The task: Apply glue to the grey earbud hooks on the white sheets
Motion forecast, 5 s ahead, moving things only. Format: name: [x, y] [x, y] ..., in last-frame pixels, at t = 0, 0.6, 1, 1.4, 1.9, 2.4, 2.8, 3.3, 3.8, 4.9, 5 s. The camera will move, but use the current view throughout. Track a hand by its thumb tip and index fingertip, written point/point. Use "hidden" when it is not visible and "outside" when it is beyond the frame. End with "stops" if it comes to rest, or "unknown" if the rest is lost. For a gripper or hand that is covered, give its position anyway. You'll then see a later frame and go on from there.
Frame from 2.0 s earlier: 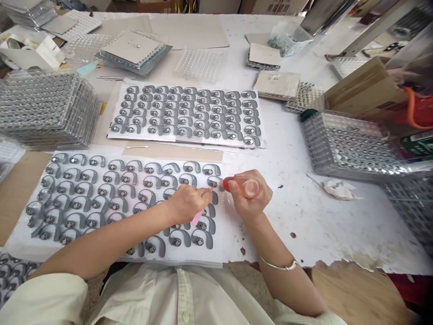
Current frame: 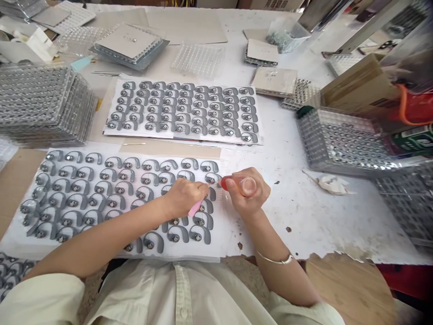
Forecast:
red glue bottle: [237, 185] [237, 186] [236, 186] [234, 187] [234, 186] [232, 186] [237, 187] [250, 197] [229, 202] stops
pink tweezers: [198, 204] [197, 197] [194, 187] [195, 183] [194, 181] [194, 179] [195, 173] [186, 218] [195, 230] [198, 234] [198, 234]
left hand: [199, 193]/[203, 194] [202, 190]/[205, 192] [204, 187]/[205, 188] [205, 185]/[206, 186] [203, 184]/[205, 185] [204, 184]/[204, 184] [205, 180]/[204, 179] [191, 207]/[196, 207] [194, 216]/[200, 212] [195, 217]/[198, 216] [195, 218]/[199, 216]
right hand: [226, 178]/[233, 181] [226, 178]/[232, 182] [225, 179]/[230, 181] [225, 179]/[229, 182] [226, 180]/[230, 182] [223, 181]/[228, 180] [233, 181]/[237, 180] [250, 195]/[251, 192] [221, 198]/[226, 196] stops

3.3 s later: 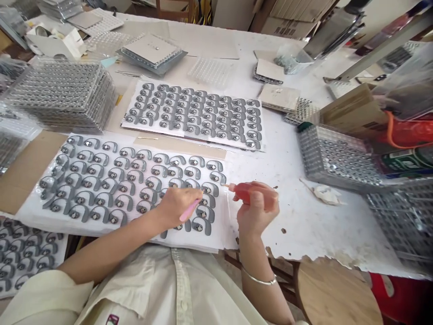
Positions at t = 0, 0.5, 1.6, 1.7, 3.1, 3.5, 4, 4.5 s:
red glue bottle: [252, 192] [233, 196] [231, 197] [231, 197] [233, 199] stops
pink tweezers: [192, 208] [198, 221] [200, 225] [200, 225] [199, 224] [199, 219] [198, 210] [196, 199]
left hand: [197, 198]/[202, 199] [198, 208]/[204, 206] [199, 210]/[202, 209] [199, 210]/[202, 209] [199, 210]/[203, 208] [195, 210]/[202, 206] [198, 203]/[202, 203] [201, 197]/[204, 198]
right hand: [253, 190]/[253, 189] [226, 191]/[230, 191] [224, 191]/[229, 192] [224, 191]/[228, 192] [226, 192]/[230, 195] [226, 195]/[230, 197] stops

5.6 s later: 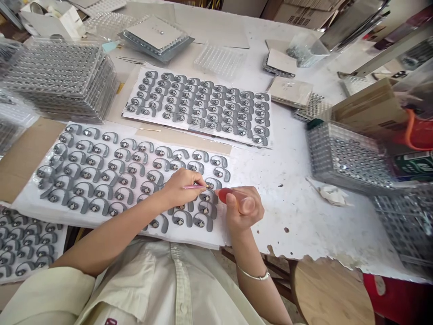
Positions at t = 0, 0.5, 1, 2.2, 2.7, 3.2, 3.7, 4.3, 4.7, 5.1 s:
red glue bottle: [236, 200] [237, 201] [235, 200] [251, 207] [234, 209] [232, 208] [233, 209] stops
pink tweezers: [196, 187] [196, 185] [196, 184] [187, 219] [193, 234] stops
left hand: [204, 188]/[206, 190] [204, 188]/[205, 190] [205, 188]/[205, 190] [196, 209]/[201, 210] [197, 215]/[200, 215] stops
right hand: [228, 193]/[233, 195] [230, 194]/[235, 196] [227, 194]/[233, 195] [259, 202]/[250, 202] [224, 204]/[231, 200] [222, 202]/[229, 200] [224, 201]/[230, 201] [225, 201]/[231, 203] stops

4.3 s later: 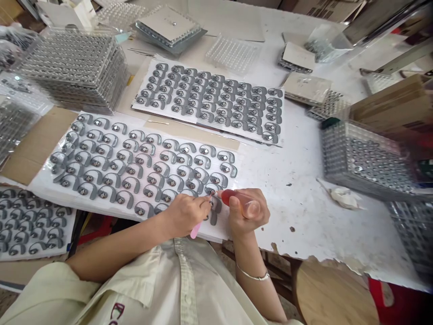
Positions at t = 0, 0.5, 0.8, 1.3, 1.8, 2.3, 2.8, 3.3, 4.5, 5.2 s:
pink tweezers: [198, 226] [198, 225] [198, 225] [198, 223] [198, 220] [197, 217] [196, 210] [195, 203] [193, 192] [193, 192]
left hand: [203, 206]/[205, 207] [204, 205]/[205, 208] [203, 206]/[205, 208] [201, 207]/[202, 209] [199, 207]/[204, 208] [199, 205]/[203, 207] [202, 201]/[203, 204] [203, 200]/[205, 201] [204, 194]/[205, 196] [203, 194]/[205, 196]
right hand: [232, 195]/[238, 197] [236, 197]/[241, 199] [233, 196]/[240, 199] [232, 198]/[241, 197] [232, 200]/[240, 202] [232, 202]/[244, 201] [234, 200]/[241, 201] [234, 201]/[241, 202] [228, 203]/[237, 200] [240, 204]/[242, 201]

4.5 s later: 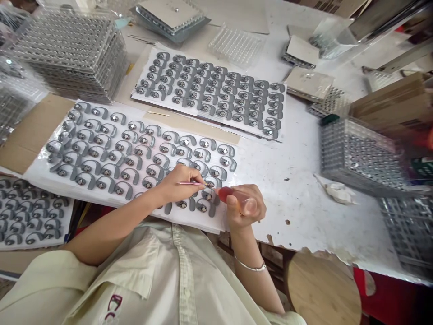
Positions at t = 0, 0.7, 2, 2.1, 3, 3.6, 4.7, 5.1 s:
red glue bottle: [237, 200] [243, 201] [259, 186] [252, 188] [247, 199] [234, 197] stops
pink tweezers: [193, 184] [193, 184] [193, 218] [193, 219] [189, 222] [193, 225] stops
left hand: [204, 186]/[204, 188] [203, 186]/[204, 188] [201, 203]/[205, 207] [201, 204]/[205, 206] [199, 205]/[202, 208] stops
right hand: [228, 195]/[236, 192] [240, 195]/[242, 193] [263, 185]/[257, 176] [255, 186]/[250, 179] [247, 196]/[244, 192] [225, 190]/[231, 189] [227, 191]/[234, 190] [228, 192]/[234, 192]

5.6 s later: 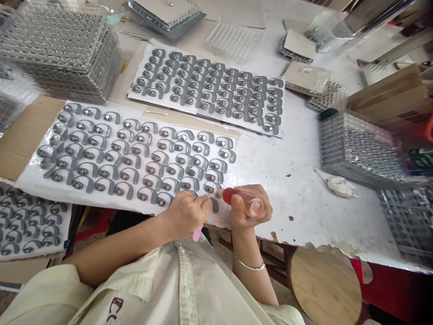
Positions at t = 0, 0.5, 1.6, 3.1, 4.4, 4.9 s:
red glue bottle: [242, 200] [247, 212] [242, 210] [241, 211] [238, 211] [238, 209]
pink tweezers: [199, 228] [198, 227] [198, 226] [193, 202] [192, 192] [192, 192]
left hand: [203, 208]/[205, 208] [201, 204]/[205, 209] [200, 207]/[203, 209] [202, 197]/[204, 201] [202, 193]/[205, 194] [202, 193]/[205, 195]
right hand: [233, 194]/[239, 195] [239, 207]/[248, 201] [232, 204]/[249, 200] [231, 205]/[242, 201] stops

